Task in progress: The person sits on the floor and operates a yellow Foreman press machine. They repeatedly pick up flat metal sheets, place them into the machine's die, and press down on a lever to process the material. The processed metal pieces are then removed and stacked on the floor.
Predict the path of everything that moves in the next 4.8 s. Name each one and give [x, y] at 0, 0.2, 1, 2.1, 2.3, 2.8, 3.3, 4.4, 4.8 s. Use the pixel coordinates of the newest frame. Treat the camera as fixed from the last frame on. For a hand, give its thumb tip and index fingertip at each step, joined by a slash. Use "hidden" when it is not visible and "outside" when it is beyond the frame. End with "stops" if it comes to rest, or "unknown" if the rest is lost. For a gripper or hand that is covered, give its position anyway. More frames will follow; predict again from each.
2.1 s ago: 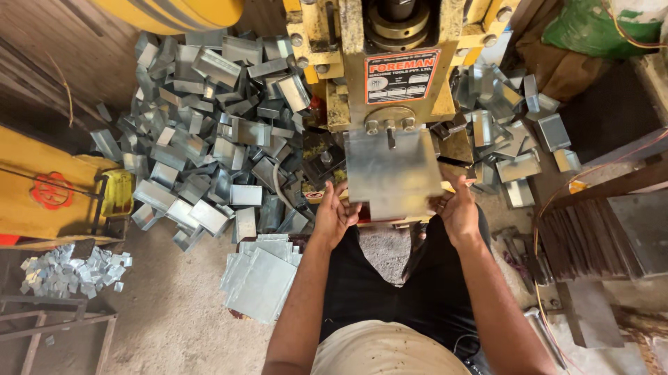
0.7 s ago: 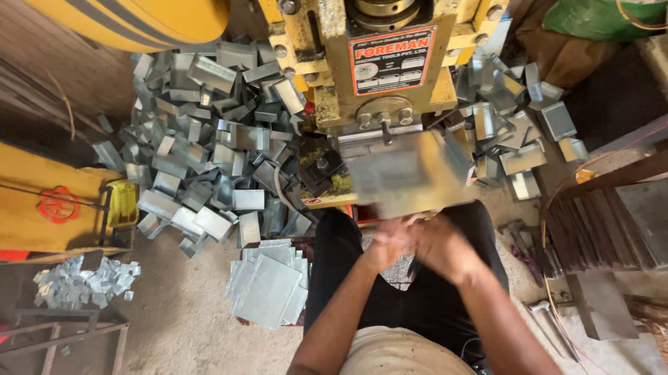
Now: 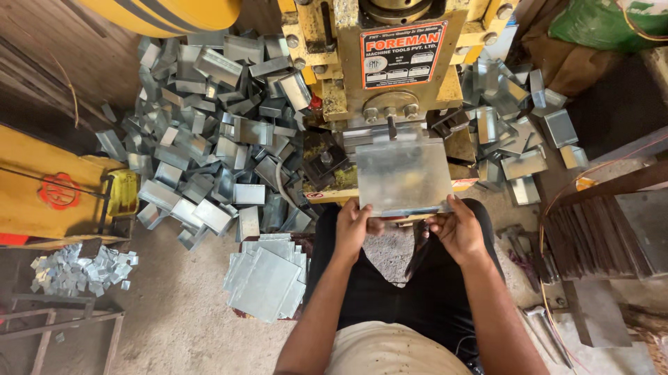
notched galvanized metal sheet: [403, 177] [394, 175] [395, 167] [384, 163] [389, 161] [390, 146] [399, 179] [390, 156] [388, 156]
left hand: [369, 206]/[370, 202] [358, 203]/[361, 201] [336, 188]/[360, 189] [361, 193]/[354, 177] [366, 203]/[375, 203] [392, 155]/[399, 174] [335, 179]/[369, 183] [360, 173]/[341, 166] [370, 185]/[348, 161]
right hand: [451, 195]/[435, 197] [453, 187]/[429, 188] [468, 170]/[430, 174] [402, 195]/[395, 197] [406, 192]/[400, 196] [442, 188]/[424, 193] [434, 178]/[440, 156] [405, 171]/[433, 147] [433, 159]/[432, 151]

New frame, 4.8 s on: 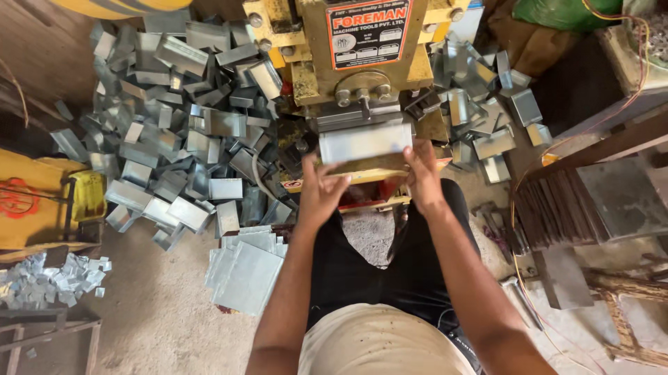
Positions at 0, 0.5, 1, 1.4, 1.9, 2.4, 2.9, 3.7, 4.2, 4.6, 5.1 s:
notched galvanized metal sheet: [365, 149] [501, 171] hidden hidden hidden hidden hidden hidden hidden hidden hidden
notched galvanized metal sheet: [247, 278] [247, 278] [246, 291] [242, 289] [229, 262] [348, 201] [368, 169] [366, 160] [368, 160] [364, 154] [381, 147]
left hand: [349, 178]/[326, 156] [265, 264]/[253, 257] [240, 311]/[223, 340] [248, 311]/[228, 341] [233, 275]/[234, 285] [319, 212]/[323, 210] [330, 200]/[330, 193] [328, 187]/[328, 174] [305, 182]/[321, 173] [307, 186]/[332, 180] [375, 181]/[364, 166]
right hand: [409, 149]/[408, 141] [510, 175]/[496, 167] [479, 175]/[467, 181] [442, 191]/[426, 204] [403, 206]/[392, 211] [401, 221]/[394, 221] [412, 193]/[405, 183] [412, 175]/[413, 158] [439, 161]/[409, 158] [407, 141]/[397, 142] [396, 250]/[381, 247]

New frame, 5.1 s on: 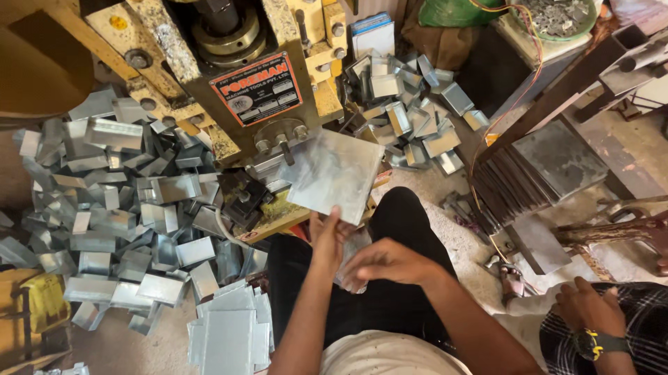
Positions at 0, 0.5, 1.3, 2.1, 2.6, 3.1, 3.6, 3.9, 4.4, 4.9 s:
notched galvanized metal sheet: [334, 175] [320, 189] [321, 185] [315, 181] [338, 173] [319, 182] [318, 183] [316, 166] [353, 214] [312, 168]
left hand: [336, 207]/[325, 194] [296, 225]/[297, 215] [292, 223]/[290, 211] [268, 223]/[304, 218] [320, 215]/[327, 205] [302, 218]/[299, 206] [312, 240]/[329, 239] [320, 196]/[326, 209] [316, 217]/[326, 218] [290, 204]/[283, 191]
right hand: [364, 274]/[350, 273] [377, 198]/[365, 199] [390, 185]/[362, 194] [366, 163]/[352, 170] [365, 192]/[358, 186] [340, 208]/[333, 216] [338, 207]/[331, 214] [348, 211]/[343, 215] [400, 179]/[365, 180] [335, 187]/[351, 159]

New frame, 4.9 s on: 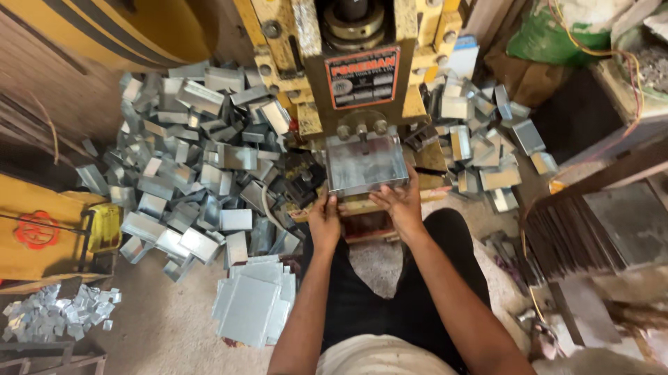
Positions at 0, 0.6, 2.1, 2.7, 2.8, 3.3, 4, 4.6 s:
notched galvanized metal sheet: [365, 165] [368, 167] hidden [486, 143] stops
notched galvanized metal sheet: [248, 309] [248, 309] [260, 314] [241, 271] [250, 242] [374, 206] [374, 190] [371, 182]
left hand: [335, 197]/[331, 185] [334, 198]/[327, 189] [276, 325]/[270, 329] [229, 286]/[227, 286] [238, 275]/[236, 279] [341, 222]/[344, 216] [335, 219]/[342, 214] [324, 214]/[348, 208]
right hand: [382, 189]/[402, 164] [387, 188]/[406, 166] [468, 190]/[448, 192] [418, 223]/[409, 224] [409, 233]/[402, 223] [413, 225]/[407, 211] [423, 201]/[418, 196] [419, 180]/[410, 176]

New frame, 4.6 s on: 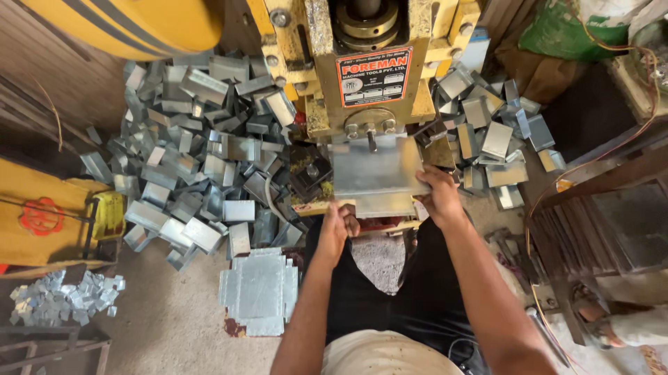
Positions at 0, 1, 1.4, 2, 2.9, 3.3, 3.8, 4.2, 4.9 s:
notched galvanized metal sheet: [378, 175] [379, 196] [383, 178] [380, 180] [409, 172] [379, 178] [376, 172] [379, 169] [403, 216]
left hand: [328, 205]/[352, 200] [361, 231]/[359, 208] [348, 211]/[349, 212] [334, 201]/[349, 206] [358, 203]/[379, 199] [355, 209]/[355, 206] [348, 215]/[359, 210] [374, 233]/[378, 234] [364, 211]/[375, 217]
right hand: [426, 172]/[417, 168] [453, 219]/[445, 213] [429, 205]/[422, 194] [443, 199]/[420, 202] [443, 193]/[439, 184] [396, 212]/[387, 221] [392, 202]/[385, 207] [396, 204]/[386, 205] [471, 190]/[434, 178]

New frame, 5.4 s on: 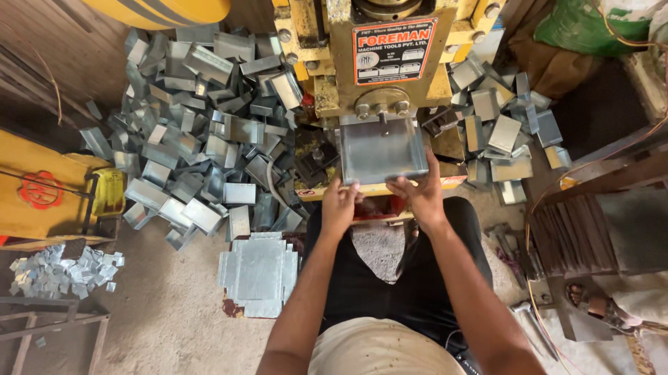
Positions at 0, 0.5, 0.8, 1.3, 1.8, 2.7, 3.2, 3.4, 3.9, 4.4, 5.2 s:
notched galvanized metal sheet: [259, 271] [259, 271] [259, 271] [259, 271] [259, 271] [259, 271] [259, 271] [267, 265] [271, 263] [268, 265] [258, 257]
left hand: [358, 185]/[344, 165] [349, 177]/[344, 163] [349, 178]/[345, 168] [348, 177]/[326, 181] [358, 183]/[338, 158] [270, 281]/[269, 282] [263, 291]/[262, 294] [257, 289]/[255, 293] [244, 285]/[239, 292] [250, 276]/[238, 287] [262, 281]/[231, 275]
right hand: [400, 178]/[424, 148] [405, 173]/[423, 145] [405, 175]/[421, 148] [405, 173]/[423, 150] [413, 164]/[421, 147] [511, 174]/[486, 184] [472, 207]/[453, 206] [469, 207]/[451, 207] [464, 212]/[449, 213] [441, 216]/[428, 219] [431, 227]/[420, 228]

